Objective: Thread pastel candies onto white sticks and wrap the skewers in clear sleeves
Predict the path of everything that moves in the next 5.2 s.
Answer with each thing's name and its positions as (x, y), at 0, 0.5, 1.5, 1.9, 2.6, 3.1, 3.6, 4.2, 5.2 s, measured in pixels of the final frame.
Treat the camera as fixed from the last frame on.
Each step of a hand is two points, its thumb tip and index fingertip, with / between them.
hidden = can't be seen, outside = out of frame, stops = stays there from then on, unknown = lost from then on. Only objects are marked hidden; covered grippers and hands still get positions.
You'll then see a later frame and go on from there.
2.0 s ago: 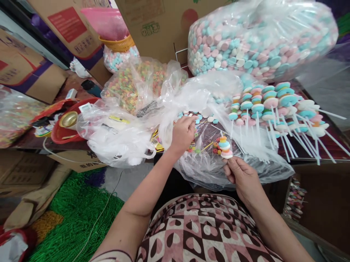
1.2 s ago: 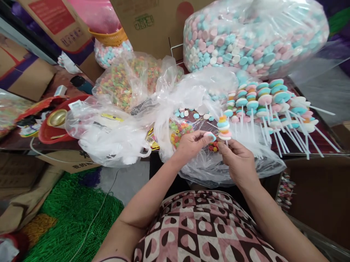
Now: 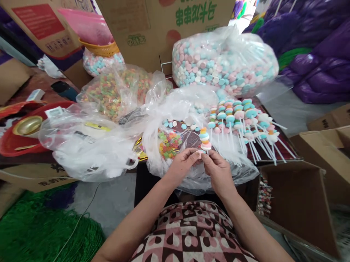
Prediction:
pastel candy skewer on a white stick: (205, 140) (204, 146) (199, 160) (200, 160) (194, 156) (193, 156) (185, 148) (211, 110) (208, 115)
pastel candy disc: (201, 152) (188, 145) (188, 144) (191, 146) (187, 144) (190, 145) (182, 135) hidden hidden
left hand: (202, 152)/(202, 154) (191, 143)/(188, 142) (189, 143)/(187, 143) (191, 147)/(192, 146) (189, 141)/(188, 138) (199, 147)/(194, 142) (183, 136)/(182, 130) (189, 147)/(187, 138) (168, 151)/(172, 146)
right hand: (203, 153)/(200, 154) (207, 158)/(201, 162) (203, 173)/(197, 175) (203, 173)/(197, 176) (199, 169)/(193, 171) (197, 167)/(191, 172) (194, 169)/(191, 178) (204, 119)/(204, 126) (209, 154)/(204, 146)

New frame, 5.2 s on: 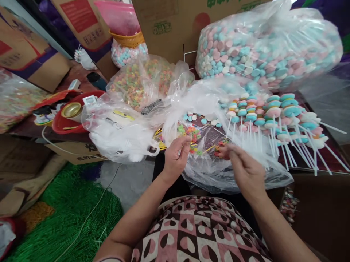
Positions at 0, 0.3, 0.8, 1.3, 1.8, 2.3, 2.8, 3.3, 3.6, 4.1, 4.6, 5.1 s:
handful of gummy rings: (220, 151) (220, 151) (220, 151) (220, 151) (220, 151) (217, 150) (215, 150) (213, 150) (209, 147) (206, 142) stops
left hand: (188, 143)/(192, 138) (187, 141)/(190, 137) (188, 143)/(191, 136) (192, 142)/(195, 136) (213, 157)/(211, 160) (212, 159)/(212, 160) (209, 158)/(212, 158) (204, 141)/(207, 140) (198, 131)/(209, 134) (197, 129)/(206, 130) (197, 131)/(203, 132) (198, 131)/(204, 132)
right hand: (231, 151)/(226, 142) (221, 157)/(214, 152) (224, 155)/(219, 151) (225, 147)/(218, 141) (224, 148)/(218, 142) (217, 150)/(212, 146) (216, 150)/(213, 148) (221, 142)/(215, 142) (210, 138)/(204, 135) (223, 132)/(219, 133) (216, 150)/(215, 146) (215, 142)/(214, 138)

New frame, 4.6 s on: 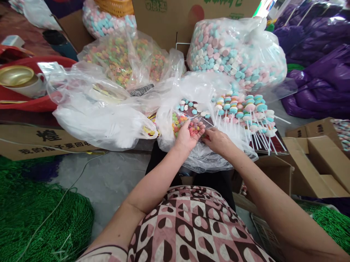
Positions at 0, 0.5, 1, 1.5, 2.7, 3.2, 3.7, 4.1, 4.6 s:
handful of gummy rings: (196, 128) (197, 127) (194, 126) (193, 125) (203, 126) (226, 131) (249, 160) (234, 157) (228, 155)
left hand: (191, 119)/(197, 119) (191, 119)/(198, 120) (189, 117)/(195, 117) (185, 116)/(192, 116) (204, 112)/(206, 115) (226, 114)/(230, 110) (223, 140)/(220, 142) (226, 134)/(223, 139) (231, 141)/(229, 146)
right hand: (204, 138)/(203, 135) (206, 130)/(205, 127) (212, 135)/(209, 137) (212, 139)/(208, 139) (206, 117)/(200, 118) (233, 120)/(227, 116) (254, 149)/(255, 147) (237, 146)/(238, 145) (231, 145)/(233, 141)

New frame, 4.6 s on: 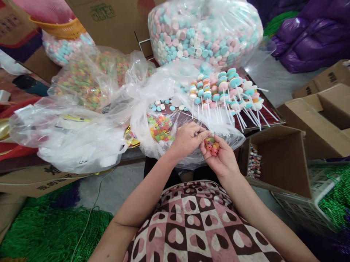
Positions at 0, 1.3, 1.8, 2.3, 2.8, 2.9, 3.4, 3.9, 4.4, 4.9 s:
handful of gummy rings: (212, 146) (208, 148) (208, 148) (214, 147) (217, 146) (217, 146) (212, 146) (189, 149) stops
left hand: (207, 132)/(207, 137) (202, 136)/(203, 136) (202, 137)/(204, 139) (201, 124)/(201, 129) (205, 128)/(204, 129) (204, 128)/(203, 129) (197, 123)/(196, 123) (183, 131)/(184, 129) (185, 132)/(183, 130) (180, 130)/(178, 128)
right hand: (211, 134)/(211, 130) (204, 136)/(205, 133) (205, 136)/(205, 134) (213, 135)/(213, 134) (217, 134)/(216, 133) (217, 135)/(216, 132) (211, 136)/(210, 131) (184, 135)/(185, 134) (182, 136)/(183, 137) (185, 134)/(184, 135)

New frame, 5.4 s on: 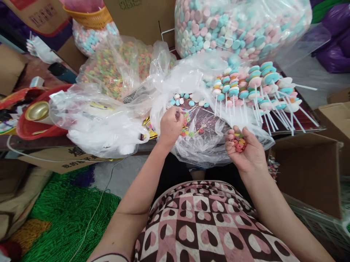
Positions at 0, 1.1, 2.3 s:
handful of gummy rings: (238, 143) (235, 144) (223, 148)
left hand: (182, 115)/(183, 113) (201, 130)/(200, 131) (221, 131)/(223, 132)
right hand: (240, 126)/(235, 128) (235, 132)/(233, 129) (222, 131)/(223, 129)

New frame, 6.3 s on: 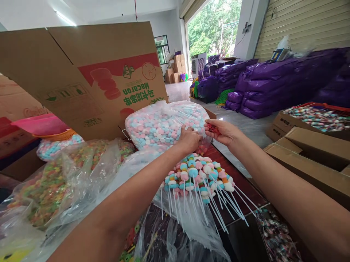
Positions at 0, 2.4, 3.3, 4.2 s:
thin translucent plastic bag with loose candies: (161, 218) (161, 218) (161, 218) (150, 219)
left hand: (199, 141)/(200, 144) outside/(28, 204) outside outside
right hand: (207, 121)/(206, 121) outside outside (95, 254)/(82, 242)

